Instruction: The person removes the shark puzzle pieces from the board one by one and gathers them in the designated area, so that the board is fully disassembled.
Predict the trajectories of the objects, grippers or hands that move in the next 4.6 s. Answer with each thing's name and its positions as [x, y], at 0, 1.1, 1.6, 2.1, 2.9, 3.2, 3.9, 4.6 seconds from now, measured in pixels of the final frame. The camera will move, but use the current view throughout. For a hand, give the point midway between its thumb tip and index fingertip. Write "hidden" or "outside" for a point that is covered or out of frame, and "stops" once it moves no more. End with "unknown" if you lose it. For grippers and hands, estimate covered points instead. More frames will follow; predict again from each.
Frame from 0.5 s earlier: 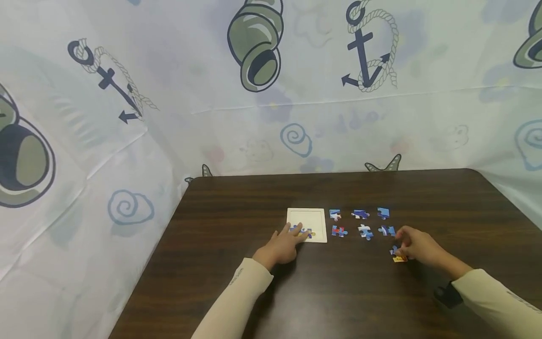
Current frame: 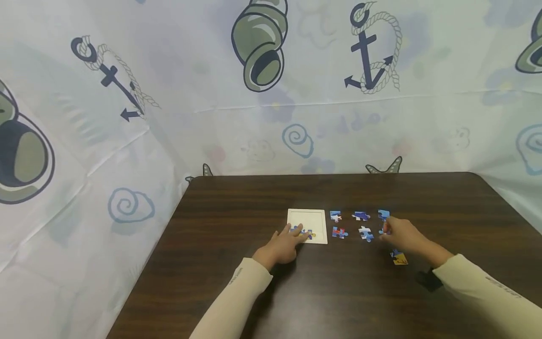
blue, white and yellow edge puzzle piece: [308, 234] [305, 235] [344, 231] [372, 260] [372, 260] hidden hidden hidden
left hand: [293, 240] [288, 238] [291, 241] [293, 241] [292, 231] [285, 224] [286, 225] unknown
right hand: [365, 235] [303, 234] [342, 230] [370, 258] [332, 241] [288, 234] [299, 228] unknown

